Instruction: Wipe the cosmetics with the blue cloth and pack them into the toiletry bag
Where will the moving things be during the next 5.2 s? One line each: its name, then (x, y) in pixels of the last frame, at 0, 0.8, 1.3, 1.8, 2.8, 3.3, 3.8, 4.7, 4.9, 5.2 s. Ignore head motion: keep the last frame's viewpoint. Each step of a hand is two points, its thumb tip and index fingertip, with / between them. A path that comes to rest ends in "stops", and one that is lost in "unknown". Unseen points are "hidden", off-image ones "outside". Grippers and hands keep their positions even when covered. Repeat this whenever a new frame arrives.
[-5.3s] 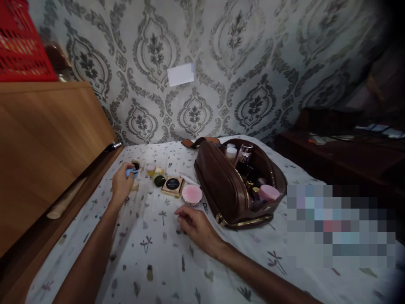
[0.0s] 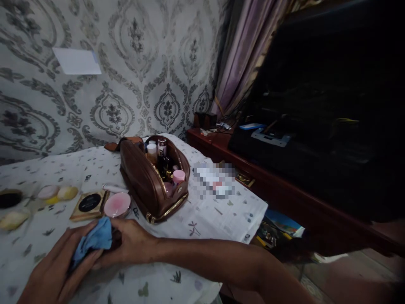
blue cloth: (95, 239) (100, 246) (81, 245) (83, 231) (75, 242) (69, 268) (90, 227) (137, 187) stops
green jar with dark lid: (115, 238) (106, 230) (99, 225) (91, 236) (92, 233) (98, 228) (113, 223) (184, 150) (177, 153) (162, 161)
left hand: (93, 250)/(98, 224) (103, 251)/(108, 229) (89, 251)/(97, 231) (95, 241)/(91, 216) (100, 243)/(98, 229) (74, 233)/(71, 260) (91, 207)/(96, 216) (131, 194)/(158, 175) (129, 195)/(159, 174) (128, 196)/(157, 175)
right hand: (83, 284)/(86, 240) (96, 261)/(99, 236) (86, 262)/(95, 226) (94, 237)/(91, 224) (91, 241)/(95, 222) (96, 247)/(98, 217) (113, 246)/(110, 203) (187, 157)/(180, 140) (180, 159)/(172, 145) (166, 168)/(156, 160)

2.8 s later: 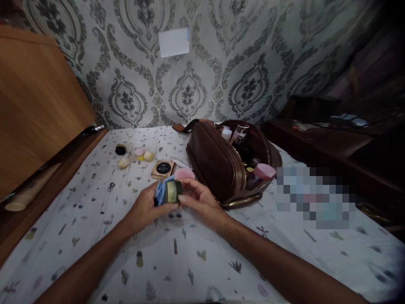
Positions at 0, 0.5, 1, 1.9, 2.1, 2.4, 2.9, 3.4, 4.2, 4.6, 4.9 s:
blue cloth: (160, 193) (160, 208) (173, 187) (220, 168) (221, 169) (220, 169) (219, 163) (215, 170) (220, 171) stops
green jar with dark lid: (173, 192) (177, 190) (202, 190) (310, 137) (296, 138) (262, 144) (234, 155) (230, 156) hidden hidden hidden
left hand: (177, 202)/(172, 191) (165, 186)/(158, 204) (178, 172)/(174, 180) (210, 173)/(246, 164) (208, 173)/(247, 163) (207, 175)/(245, 163) (219, 170)/(239, 161) (206, 175)/(237, 164) (206, 175)/(246, 163) stops
right hand: (178, 198)/(175, 185) (174, 204)/(176, 182) (207, 211)/(204, 174) (300, 152)/(294, 127) (287, 152)/(276, 132) (255, 158)/(246, 146) (228, 163)/(220, 160) (229, 165)/(219, 159) (238, 157)/(230, 153) (236, 152)/(229, 153) (241, 153)/(230, 154)

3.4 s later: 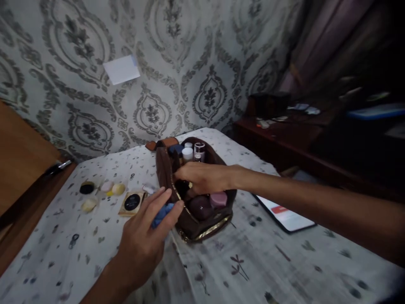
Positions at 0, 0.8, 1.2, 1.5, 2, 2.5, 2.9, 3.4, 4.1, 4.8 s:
green jar with dark lid: (184, 187) hidden hidden hidden hidden hidden hidden hidden hidden (195, 167)
right hand: (187, 195)/(176, 189) (194, 184)/(189, 179) (192, 178)/(188, 178) (198, 178)/(189, 179) (189, 176)/(180, 173) (186, 175)/(179, 174) (173, 156)/(165, 152) (170, 153)/(165, 150) (181, 160)/(170, 155) (181, 200)/(183, 204)

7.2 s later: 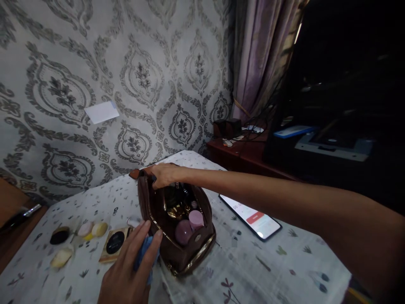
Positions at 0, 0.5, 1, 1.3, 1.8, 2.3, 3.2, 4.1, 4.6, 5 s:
blue cloth: (145, 251) (145, 252) (146, 251) (145, 252) (87, 253) (116, 236) (97, 272) (117, 277) outside (84, 297)
square gold compact with black center: (115, 243) (115, 243) (115, 243) (115, 243) (115, 243) (115, 256) (116, 289) (120, 291) (115, 290) (110, 301)
brown leather toiletry bag: (176, 220) (175, 218) (175, 219) (175, 218) (175, 216) (165, 223) stops
left hand: (129, 266)/(160, 234) (131, 263)/(161, 234) (132, 263)/(161, 233) (134, 263)/(162, 231) (84, 253)/(92, 230) (117, 239)/(119, 226) (108, 259)/(109, 271) (110, 284)/(121, 268) (90, 275)/(109, 260) (86, 299)/(99, 279)
right hand: (155, 190)/(148, 183) (155, 183)/(150, 180) (158, 188)/(152, 184) (157, 183)/(152, 180) (157, 184)/(155, 179) (118, 270)/(107, 277) outside/(119, 277) outside outside/(112, 290) outside

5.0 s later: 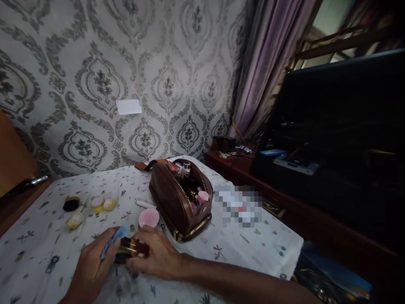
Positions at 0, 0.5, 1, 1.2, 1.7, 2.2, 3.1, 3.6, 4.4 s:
blue cloth: (114, 241) (125, 239) (116, 233) (117, 233) (115, 236) (119, 237) (110, 241) (117, 228) (127, 236)
square gold compact with black center: (130, 250) (134, 251) (131, 244) (131, 244) (132, 240) (130, 259) (132, 236) (126, 240) (132, 246)
left hand: (119, 239)/(121, 233) (121, 242)/(126, 238) (118, 228)/(125, 222) (121, 232)/(127, 229) (123, 232)/(126, 231) (121, 233)/(128, 225) (118, 229)/(119, 230) (116, 230)/(118, 216) (126, 240)/(134, 227)
right hand: (126, 268)/(134, 255) (118, 268)/(130, 255) (132, 249)/(133, 232) (134, 247)/(134, 233) (133, 239)/(139, 230) (133, 240)/(129, 242) (136, 234)/(136, 225) (136, 236)/(135, 228) (140, 230)/(131, 235)

